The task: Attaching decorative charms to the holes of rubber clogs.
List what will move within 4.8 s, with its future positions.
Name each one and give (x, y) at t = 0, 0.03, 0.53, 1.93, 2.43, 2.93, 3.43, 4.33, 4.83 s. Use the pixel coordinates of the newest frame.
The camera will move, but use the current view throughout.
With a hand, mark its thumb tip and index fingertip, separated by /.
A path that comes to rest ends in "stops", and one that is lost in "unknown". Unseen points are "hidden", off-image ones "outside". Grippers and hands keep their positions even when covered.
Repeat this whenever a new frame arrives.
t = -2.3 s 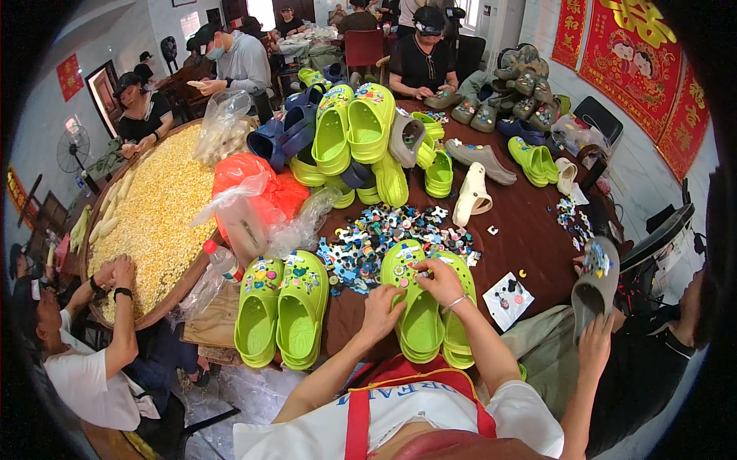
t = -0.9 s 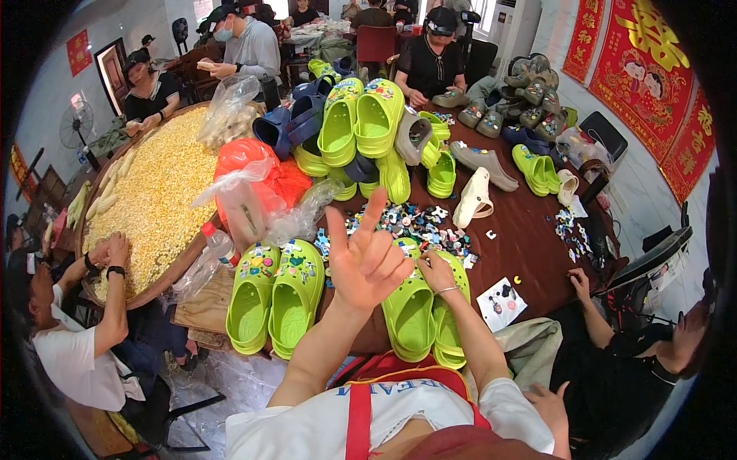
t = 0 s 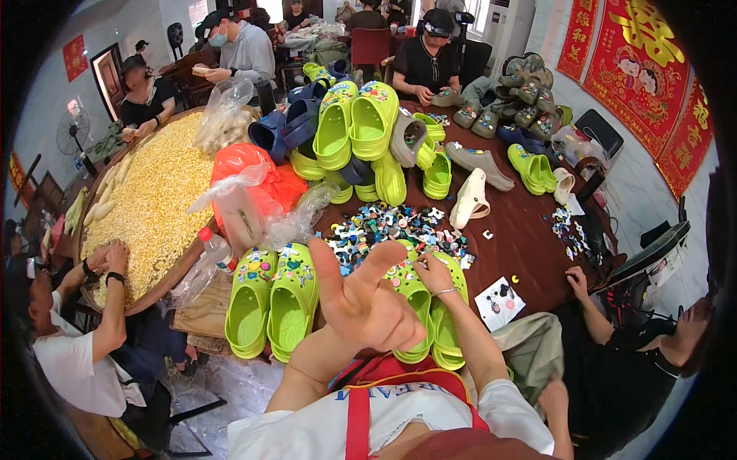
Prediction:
left hand: (303, 244)/(400, 234) (309, 243)/(400, 230) (355, 219)/(503, 253) (391, 321)/(384, 297) (393, 325)/(387, 303) (400, 327)/(375, 294) (389, 326)/(371, 294) (387, 318)/(383, 298) (369, 296)/(366, 287)
right hand: (413, 265)/(420, 261) (413, 265)/(420, 260) (413, 267)/(419, 262) (431, 302)/(431, 294) (428, 302)/(429, 294) (432, 280)/(432, 274) (429, 251)/(431, 244) (411, 284)/(414, 270) (433, 304)/(438, 291)

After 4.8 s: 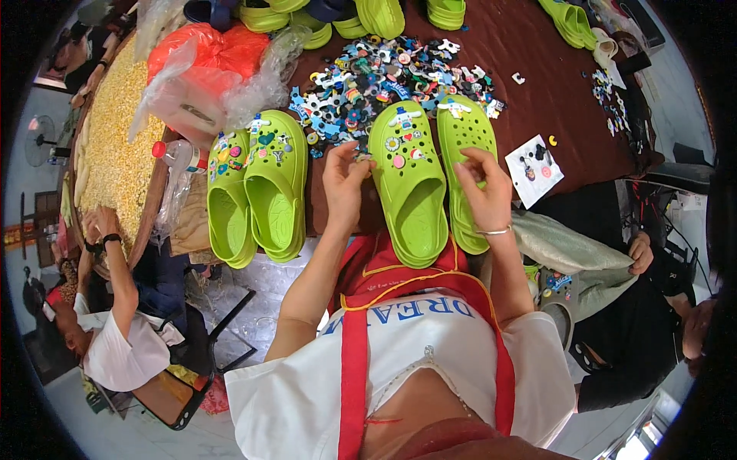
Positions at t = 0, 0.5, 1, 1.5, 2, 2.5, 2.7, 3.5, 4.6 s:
lime green clog with one white charm: (470, 170) (470, 170) (466, 171) (468, 167) (461, 166) (462, 165) (460, 165) (460, 164) (461, 156)
left hand: (366, 162)/(360, 149) (350, 130)/(329, 110) (354, 103)/(348, 87) (342, 107)/(349, 85) (369, 111)/(374, 92) (384, 127)/(383, 111) (385, 132)/(384, 120) (388, 143)/(390, 133) (397, 146)/(401, 138)
right hand: (453, 172)/(460, 153) (435, 197)/(449, 161) (426, 188)/(439, 165) (438, 186)/(444, 163) (426, 190)/(434, 161) (426, 192)/(435, 157) (426, 193)/(435, 157) (425, 193)/(434, 157) (423, 187)/(431, 151)

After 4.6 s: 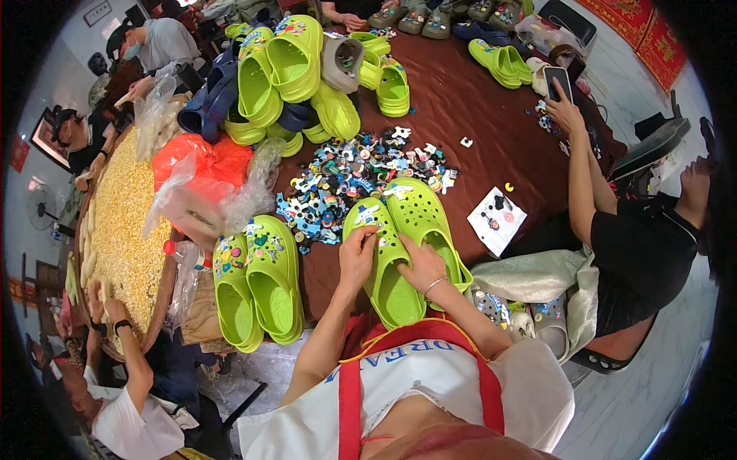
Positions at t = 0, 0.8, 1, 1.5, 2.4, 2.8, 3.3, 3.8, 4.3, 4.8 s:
lime green clog with one white charm: (427, 233) (426, 238) (428, 240) (428, 242) (433, 252) stops
left hand: (372, 237)/(374, 230) (340, 230)/(338, 220) (341, 236)/(338, 226) (342, 238)/(341, 229) (348, 243)/(343, 229) (336, 239)/(339, 233) (343, 247)/(340, 235) (348, 246)/(345, 237) (345, 247)/(342, 237) (288, 153)/(286, 134)
right hand: (401, 267)/(402, 236) (403, 267)/(405, 236) (404, 268)/(405, 237) (404, 270)/(406, 239) (404, 273)/(411, 242) (415, 277)/(421, 250) (391, 283)/(383, 255) (396, 271)/(383, 255) (398, 270)/(388, 251) (398, 270)/(387, 251)

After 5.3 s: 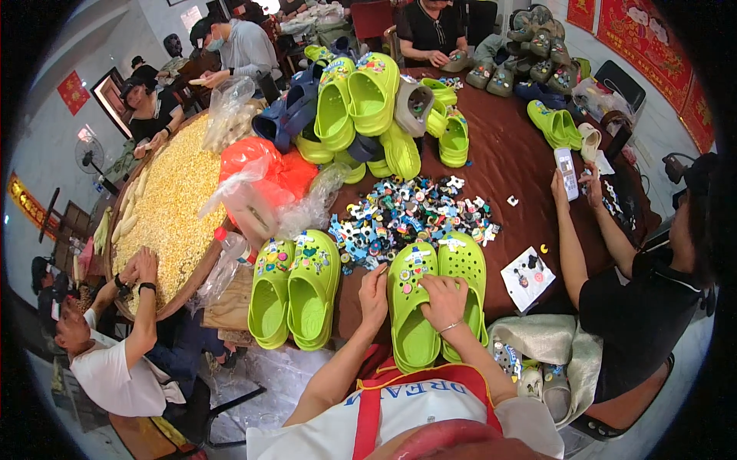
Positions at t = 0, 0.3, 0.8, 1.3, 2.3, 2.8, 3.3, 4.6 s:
lime green clog with one white charm: (463, 291) (463, 291) (465, 292) (465, 289) (477, 280) stops
left hand: (383, 275)/(383, 265) (378, 296)/(380, 286) (384, 293)/(385, 280) (386, 290)/(386, 279) (382, 258)/(381, 252) (391, 254)/(391, 247) (372, 237)/(372, 229) (393, 205)/(390, 208)
right hand: (428, 303)/(423, 281) (441, 305)/(449, 287) (430, 312)/(452, 298) (432, 300)/(455, 286) (465, 294)/(476, 285) (434, 309)/(448, 281) (431, 308)/(434, 287) (455, 297)/(455, 282)

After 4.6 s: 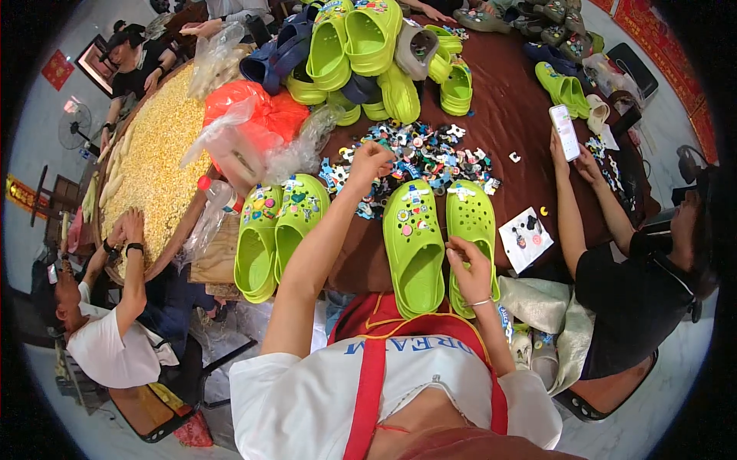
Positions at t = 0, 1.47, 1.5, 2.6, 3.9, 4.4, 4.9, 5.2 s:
small orange charm: hidden hidden hidden hidden (406, 186) (426, 212) hidden hidden
left hand: (389, 153)/(385, 156) (365, 166)/(368, 160) (367, 167)/(369, 161) (392, 174)/(393, 169) (403, 191)/(401, 186) (421, 217)/(421, 210) (424, 199)/(427, 194) (420, 213)/(420, 209)
right hand: (451, 252)/(452, 237) (474, 259)/(465, 246) (475, 258)/(467, 247) (433, 267)/(429, 254) (434, 228)/(415, 223) (427, 232)/(417, 215) (420, 226)/(413, 212) (420, 233)/(413, 218)

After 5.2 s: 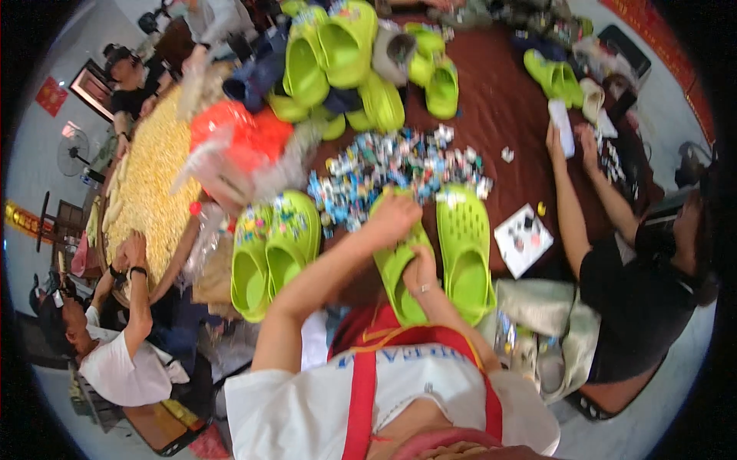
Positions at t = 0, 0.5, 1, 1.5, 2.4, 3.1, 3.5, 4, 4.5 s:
small dark round charm: hidden hidden (346, 195) (373, 214) (380, 223) (356, 193) (336, 176) (356, 194) (359, 207)
left hand: (412, 220)/(412, 216) (414, 221)/(424, 210) (338, 197)/(350, 184) (361, 212)/(372, 207) (375, 225)/(378, 211) (346, 195)/(354, 180) (332, 178)/(335, 167) (346, 197)/(350, 186) (342, 228)/(348, 217)
right hand: (412, 242)/(405, 227) (410, 237)/(404, 226) (411, 237)/(402, 228) (411, 237)/(402, 226) (411, 238)/(399, 227) (412, 235)/(403, 224) (412, 235)/(403, 225) (418, 237)/(406, 225) (493, 238)/(474, 221)

